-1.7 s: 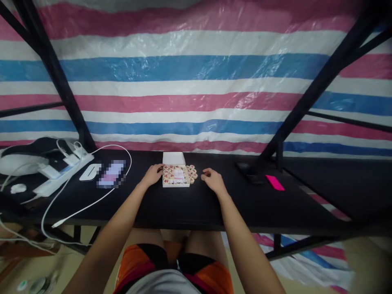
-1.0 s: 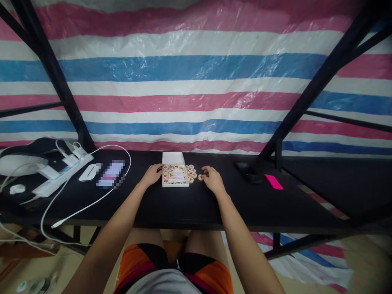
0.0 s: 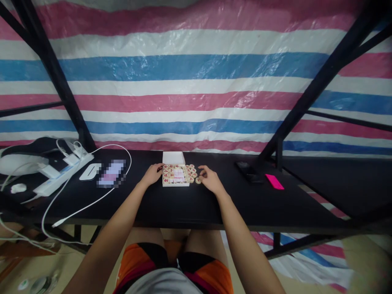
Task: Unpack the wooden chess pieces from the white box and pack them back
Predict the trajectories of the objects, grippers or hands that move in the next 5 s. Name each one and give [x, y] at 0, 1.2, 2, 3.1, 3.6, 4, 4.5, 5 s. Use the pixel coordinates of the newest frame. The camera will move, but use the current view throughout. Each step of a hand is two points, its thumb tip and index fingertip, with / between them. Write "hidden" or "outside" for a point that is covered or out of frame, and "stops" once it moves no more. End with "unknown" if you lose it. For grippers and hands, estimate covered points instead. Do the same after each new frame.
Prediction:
round wooden chess piece: hidden hidden hidden [179, 169] [198, 167] stops
right hand: [201, 177]/[198, 169] [200, 176]/[196, 172] [172, 186]/[171, 182] [180, 173]/[178, 172] [200, 170]/[199, 166] [199, 172]/[196, 167] [179, 177]/[176, 174] [172, 184]/[171, 181]

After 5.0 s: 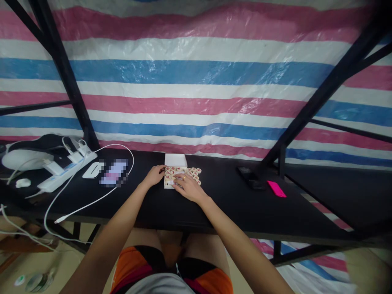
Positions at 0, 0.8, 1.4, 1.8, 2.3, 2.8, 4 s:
round wooden chess piece: hidden hidden hidden hidden hidden [175, 172] [204, 178]
right hand: [174, 185]/[173, 183] [203, 171]/[199, 171] [205, 177]/[202, 172] [203, 175]/[202, 170] [175, 176]/[173, 175] [175, 175]/[172, 174] [206, 181]/[203, 178]

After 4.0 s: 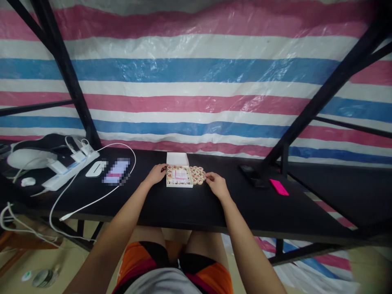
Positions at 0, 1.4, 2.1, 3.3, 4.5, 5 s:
right hand: [208, 179]/[204, 177] [181, 171]/[179, 170] [211, 182]/[209, 183] [202, 185]/[201, 182] [208, 171]/[208, 172] [212, 172]/[207, 166]

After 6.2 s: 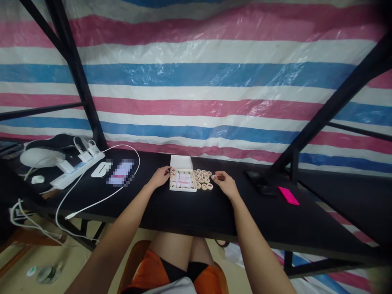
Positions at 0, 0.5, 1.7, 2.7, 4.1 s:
right hand: [214, 176]/[215, 174] [212, 179]/[213, 178] [213, 188]/[209, 175] [215, 187]/[210, 178] [219, 178]/[220, 172]

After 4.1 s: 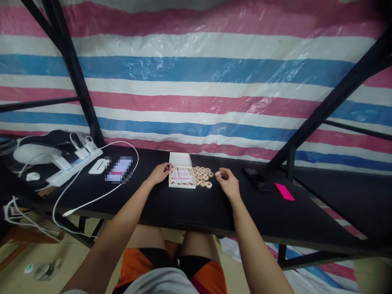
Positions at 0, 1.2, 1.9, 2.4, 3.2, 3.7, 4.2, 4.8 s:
round wooden chess piece: hidden hidden hidden [192, 180] [215, 182] stops
left hand: [169, 170]/[172, 164] [173, 167]/[173, 170] [173, 170]/[174, 170] [192, 182]/[192, 180] [176, 174]/[175, 171] [177, 173]/[176, 169] [175, 173]/[176, 174] [174, 171]/[175, 173]
right hand: [218, 174]/[218, 168] [216, 176]/[213, 176] [215, 177]/[213, 174] [192, 183]/[188, 177] [217, 183]/[218, 180] [214, 185]/[216, 176] stops

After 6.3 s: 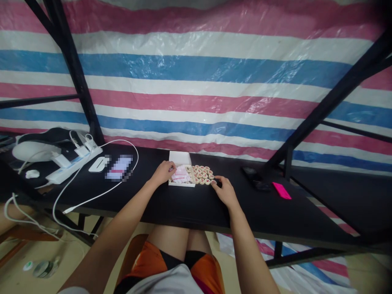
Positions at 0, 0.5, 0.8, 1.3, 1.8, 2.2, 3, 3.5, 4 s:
folded pink and white chessboard sheet: [179, 173] [158, 159] [161, 161] stops
left hand: [175, 170]/[175, 171] [152, 157]/[155, 156] [156, 160]/[158, 158] [162, 165]/[160, 163] [176, 172]/[176, 175] [174, 178]/[173, 174] [168, 168]/[167, 165] stops
right hand: [213, 182]/[214, 178] [213, 182]/[214, 178] [213, 182]/[213, 179] [213, 182]/[213, 179] [213, 181]/[214, 179] [214, 181]/[213, 179] [214, 181]/[213, 179] [215, 175]/[216, 175] [219, 172]/[216, 173]

